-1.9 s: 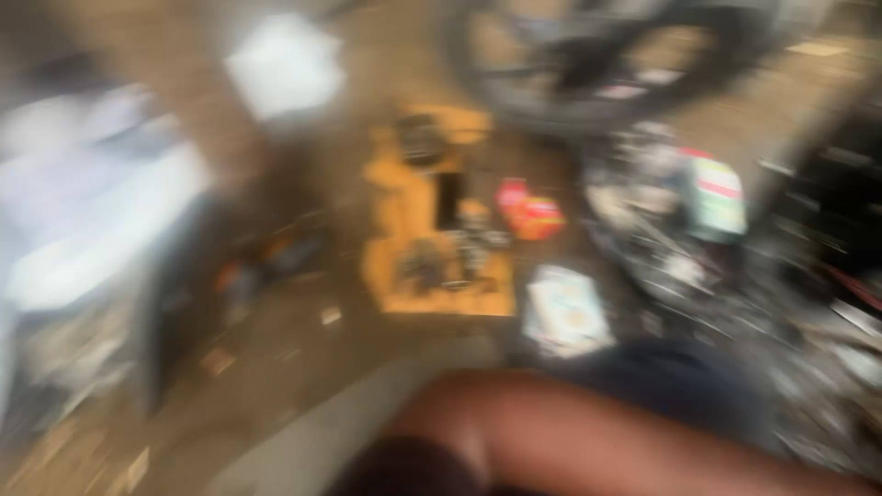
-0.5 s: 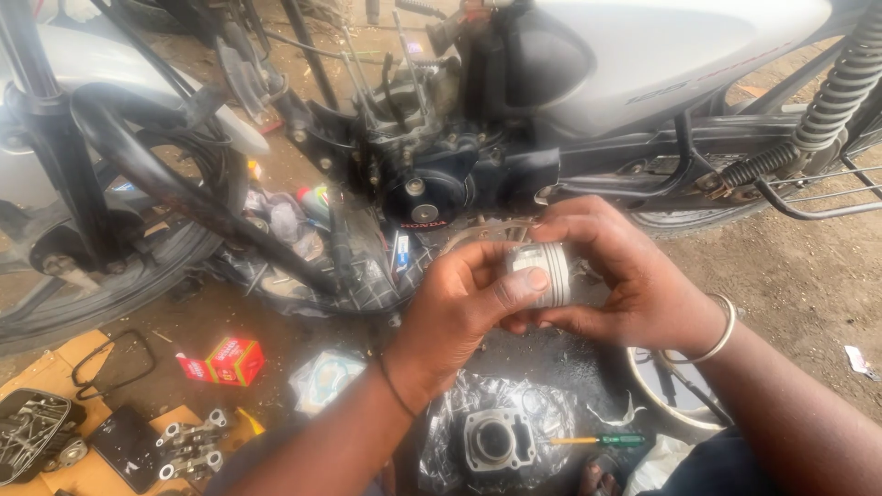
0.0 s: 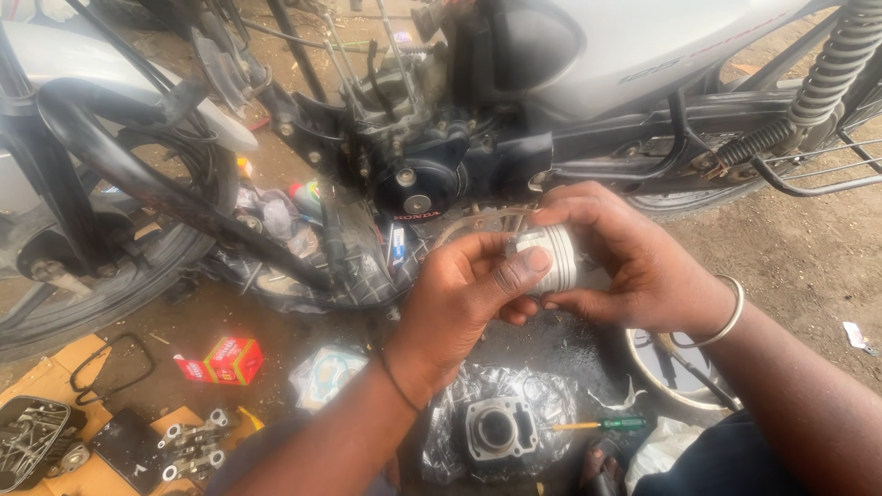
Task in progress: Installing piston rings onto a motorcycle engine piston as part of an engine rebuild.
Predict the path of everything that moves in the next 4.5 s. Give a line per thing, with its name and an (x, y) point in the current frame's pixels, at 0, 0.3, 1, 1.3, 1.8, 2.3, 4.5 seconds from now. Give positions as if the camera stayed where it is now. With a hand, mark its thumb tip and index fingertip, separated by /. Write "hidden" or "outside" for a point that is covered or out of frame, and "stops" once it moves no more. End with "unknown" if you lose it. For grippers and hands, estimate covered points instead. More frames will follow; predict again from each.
silver engine piston: (546, 260) (546, 268) (544, 263) (541, 263) (541, 269) (543, 276) outside
left hand: (536, 260)/(537, 253) (534, 267)/(537, 258) (547, 284)/(537, 242) (561, 301)/(529, 244) (564, 323)/(524, 241) (553, 316)/(525, 254) outside/(242, 443)
right hand: (553, 308)/(534, 227) (555, 316)/(536, 231) (575, 311)/(541, 229) (604, 289)/(541, 225) (593, 290)/(546, 233) (601, 310)/(536, 233) (508, 410)/(505, 406)

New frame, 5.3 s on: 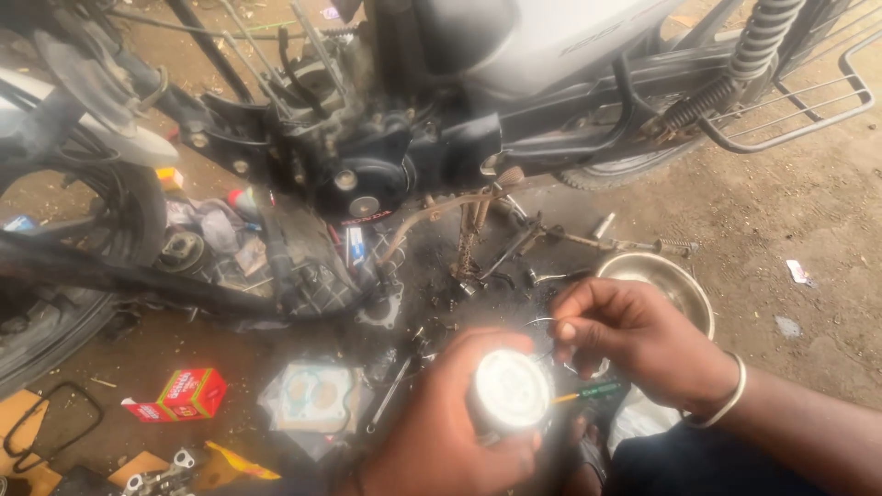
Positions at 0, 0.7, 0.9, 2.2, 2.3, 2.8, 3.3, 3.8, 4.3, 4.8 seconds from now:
silver engine piston: (509, 395) (482, 371) (477, 367) (482, 382) (485, 386) (461, 435) (448, 471) (444, 456) (446, 453) (454, 455)
thin metal piston ring: (554, 344) (531, 336) (524, 325) (519, 307) (519, 306) (492, 326) hidden hidden hidden hidden
left hand: (525, 442)/(524, 346) (511, 417)/(511, 334) (506, 413)/(505, 330) (504, 433)/(505, 330) (502, 435)/(506, 327) (487, 481)/(479, 382) outside/(465, 414) outside/(459, 403) stops
right hand: (563, 330)/(556, 333) (572, 350)/(554, 349) (564, 334)/(547, 340) (552, 320)/(544, 323) (552, 317)/(544, 322) (515, 323)/(513, 325) (518, 366)/(522, 368) (519, 369)/(519, 368) (522, 368)/(526, 367) (517, 364)/(505, 356)

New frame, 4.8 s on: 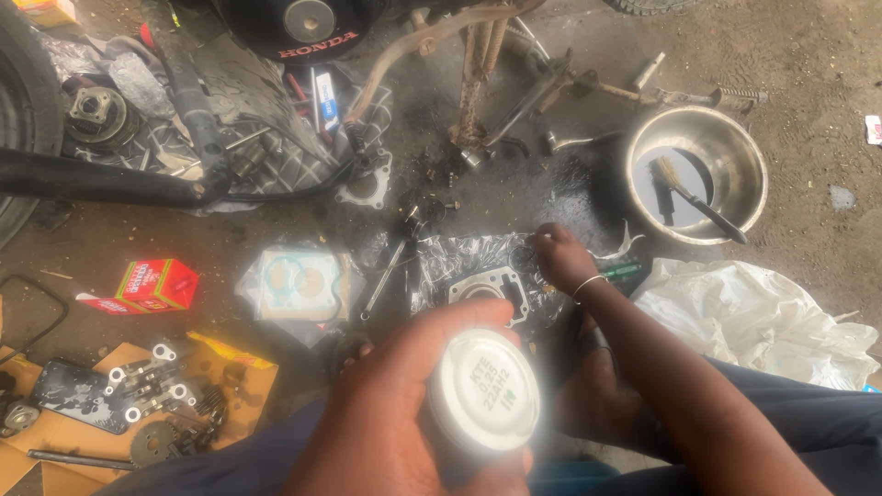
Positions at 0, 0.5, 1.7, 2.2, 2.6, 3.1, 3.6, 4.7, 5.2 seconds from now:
silver engine piston: (485, 394) (478, 414) (529, 241) (534, 288) (550, 309) (531, 305) (427, 274) (548, 316) (555, 265)
thin metal piston ring: hidden hidden (611, 244) (615, 253) (624, 255) (620, 268) (586, 247) hidden hidden
thin silver piston ring: hidden hidden (605, 245) (608, 258) (621, 261) (615, 274) (476, 204) (648, 245) (642, 221)
left hand: (507, 461)/(497, 317) (512, 470)/(493, 322) (582, 247)/(569, 241) (580, 275)/(577, 276) (582, 269)/(600, 271) (573, 275)/(581, 276) (447, 226)/(445, 220) (577, 257)/(591, 273) (533, 270)/(568, 194)
right hand: (540, 251)/(528, 242) (531, 242)/(527, 238) (641, 239)/(633, 234) (648, 252)/(633, 244) (651, 251)/(640, 241) (659, 258)/(644, 253) (591, 228)/(593, 234) (697, 285)/(698, 267) (712, 208)/(692, 193)

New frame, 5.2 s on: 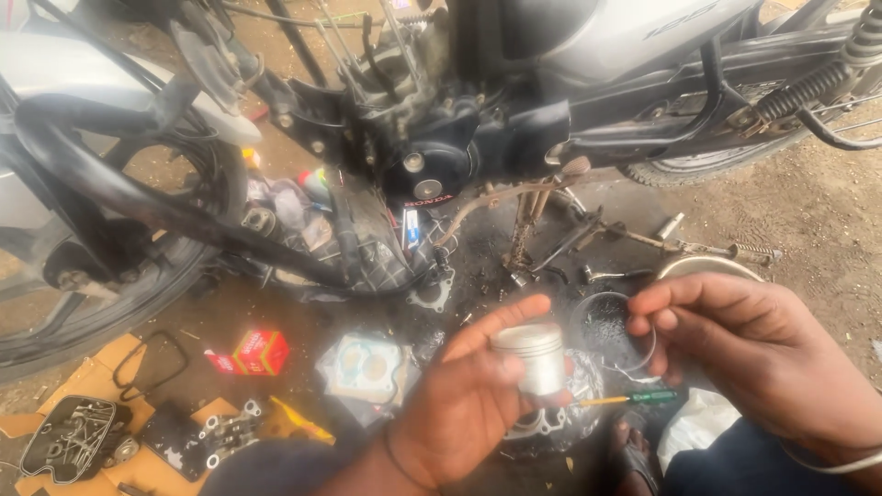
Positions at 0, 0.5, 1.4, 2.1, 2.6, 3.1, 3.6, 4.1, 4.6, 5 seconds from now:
thin silver piston ring: (615, 331) (618, 333) (635, 421) (579, 405) (568, 407) (570, 415) (577, 418) (577, 420) (577, 418) (570, 427)
left hand: (508, 360)/(545, 306) (513, 389)/(546, 303) (528, 374)/(532, 284) (549, 400)/(501, 285) (553, 384)/(493, 274) (550, 388)/(484, 273) (555, 391)/(485, 279) (555, 395)/(477, 279) (552, 393)/(473, 278) (542, 394)/(469, 276)
right hand: (669, 322)/(652, 310) (681, 362)/(664, 341) (682, 409)/(677, 400) (613, 412)/(613, 408) (603, 400)/(610, 403) (604, 404)/(610, 403) (620, 411)/(616, 408) (615, 412)/(616, 408) (619, 410)/(617, 406) (607, 408)/(611, 408)

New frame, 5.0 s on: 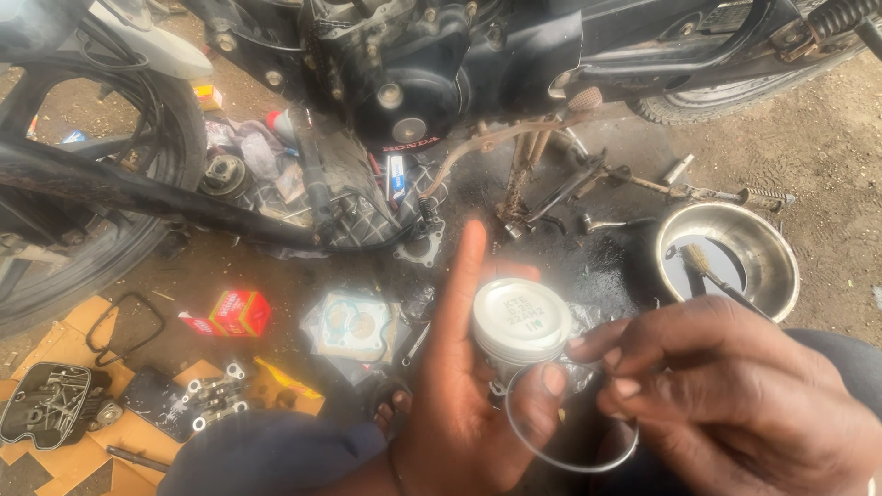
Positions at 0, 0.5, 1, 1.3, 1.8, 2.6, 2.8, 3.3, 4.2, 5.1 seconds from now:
silver engine piston: (522, 329) (536, 345) (557, 359) (547, 353) (549, 345) (557, 359) (560, 358) (555, 298) (578, 254) (563, 267)
thin silver piston ring: (572, 415) (583, 430) (637, 399) (622, 401) (629, 388) hidden hidden hidden hidden hidden
left hand: (543, 375)/(468, 238) (557, 387)/(489, 242) (579, 403)/(529, 248) (560, 387)/(529, 247) (565, 385)/(525, 245) (547, 409)/(536, 248) (547, 394)/(537, 243) (518, 296)/(554, 232) (541, 240)/(578, 172) (542, 270)/(544, 166)
right hand: (616, 396)/(621, 397) (611, 410)/(640, 401) (631, 392)/(627, 362) (645, 494)/(612, 363) (658, 476)/(614, 358) (656, 432)/(592, 349) (649, 421)/(581, 344) (609, 329)/(560, 260) (613, 301)/(634, 254) (622, 287)/(624, 260)

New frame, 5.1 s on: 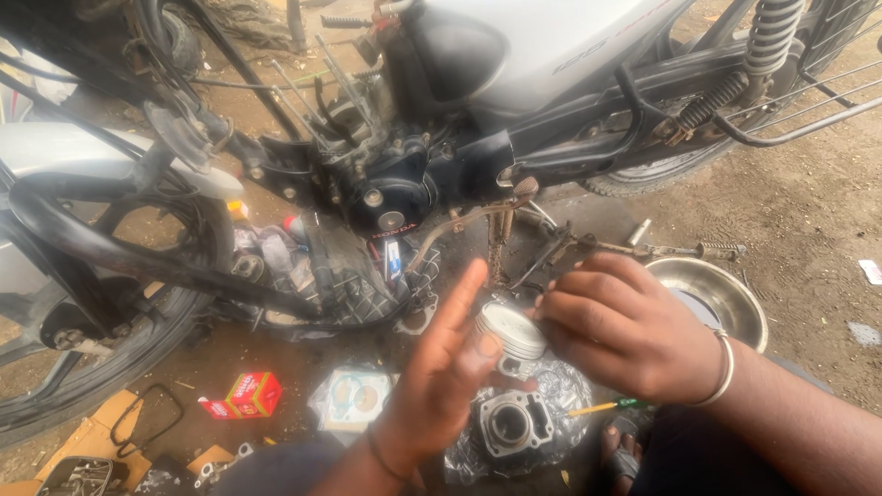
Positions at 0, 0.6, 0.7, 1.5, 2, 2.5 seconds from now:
silver engine piston: (509, 339) (519, 367) (529, 366) (506, 339) (511, 337) (507, 326)
left hand: (487, 344)/(480, 267) (537, 383)/(480, 312) (530, 373)/(504, 326) (483, 328)/(492, 291) (489, 337)/(496, 300) (485, 332)/(487, 290)
right hand: (553, 345)/(545, 324) (554, 379)/(526, 349) (551, 379)/(521, 345) (529, 348)/(531, 338) (533, 347)/(536, 334) (521, 352)/(538, 334)

